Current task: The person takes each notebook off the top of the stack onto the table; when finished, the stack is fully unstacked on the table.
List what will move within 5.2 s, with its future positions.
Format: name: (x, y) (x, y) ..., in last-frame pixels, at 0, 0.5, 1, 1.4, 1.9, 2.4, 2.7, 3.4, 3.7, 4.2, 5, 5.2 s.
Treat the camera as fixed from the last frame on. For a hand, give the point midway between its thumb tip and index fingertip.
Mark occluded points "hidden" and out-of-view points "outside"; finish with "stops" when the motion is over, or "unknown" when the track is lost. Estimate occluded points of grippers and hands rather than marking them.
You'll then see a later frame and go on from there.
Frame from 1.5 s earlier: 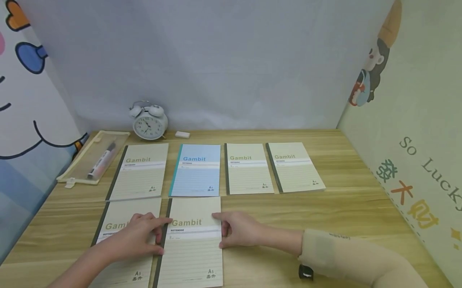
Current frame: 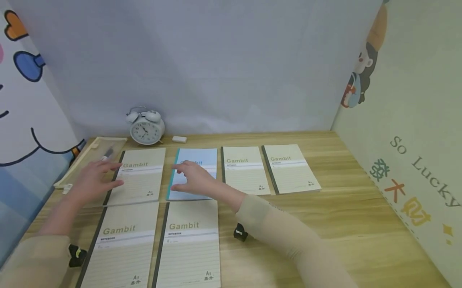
cream Gambit notebook: (137, 175) (137, 175) (137, 175) (137, 176) (138, 173) (142, 161) (150, 155) (176, 145) (194, 148) (222, 167) (253, 217) (256, 229)
left hand: (127, 172) (123, 177) (122, 179) (122, 179) (122, 175) (125, 159) (133, 152) (153, 141) (168, 147) (195, 166) (226, 213) (229, 223)
right hand: (172, 176) (159, 182) (159, 182) (158, 182) (160, 180) (166, 169) (175, 158) (199, 151) (215, 152) (243, 166) (269, 209) (270, 220)

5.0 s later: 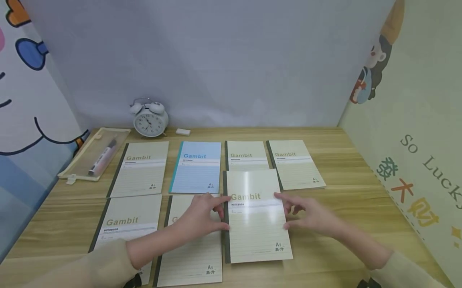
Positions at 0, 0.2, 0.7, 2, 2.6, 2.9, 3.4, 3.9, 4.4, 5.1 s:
cream Gambit notebook: (256, 214) (259, 226) (260, 236) stops
left hand: (229, 209) (232, 218) (234, 228) (195, 179) (150, 154) (140, 156) (132, 164) (128, 171) (129, 171) (129, 165)
right hand: (272, 206) (273, 217) (274, 225) (245, 182) (207, 153) (191, 154) (173, 164) (164, 174) (162, 176) (165, 169)

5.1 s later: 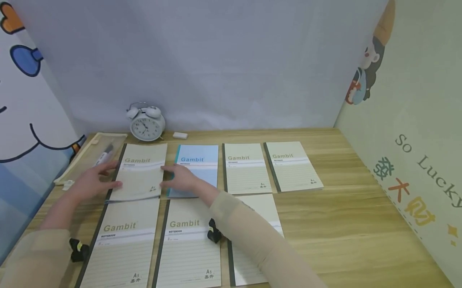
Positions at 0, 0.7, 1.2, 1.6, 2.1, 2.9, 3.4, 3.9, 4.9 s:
cream Gambit notebook: (139, 171) (149, 152) (164, 142) (179, 134) (209, 123) (268, 144) (299, 184) (311, 222) (318, 233)
left hand: (126, 170) (128, 149) (142, 141) (154, 134) (179, 125) (233, 138) (263, 172) (276, 206) (285, 214)
right hand: (162, 173) (176, 149) (189, 134) (204, 126) (233, 115) (286, 130) (309, 159) (316, 193) (320, 207)

